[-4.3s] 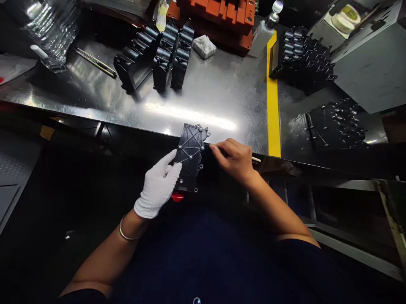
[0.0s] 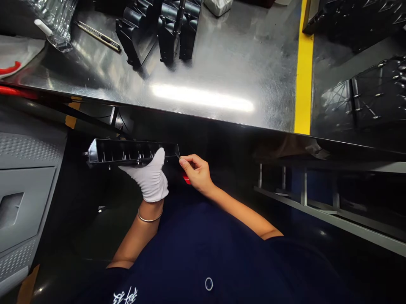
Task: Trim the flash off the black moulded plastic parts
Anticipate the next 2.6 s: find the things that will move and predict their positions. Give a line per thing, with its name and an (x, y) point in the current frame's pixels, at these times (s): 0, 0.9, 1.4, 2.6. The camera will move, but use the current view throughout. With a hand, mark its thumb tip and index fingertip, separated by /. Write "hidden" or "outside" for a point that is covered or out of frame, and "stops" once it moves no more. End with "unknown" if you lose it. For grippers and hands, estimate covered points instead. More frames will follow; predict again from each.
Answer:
black moulded plastic part: (133, 153) (116, 149) hidden (157, 197)
slim metal trimming knife: (190, 163) (191, 160) (192, 177) (210, 151)
left hand: (164, 148)/(124, 143) (147, 154)/(125, 142) unknown
right hand: (180, 161)/(178, 162) (183, 157)/(179, 156) (182, 181)/(178, 179) (196, 168)/(193, 165)

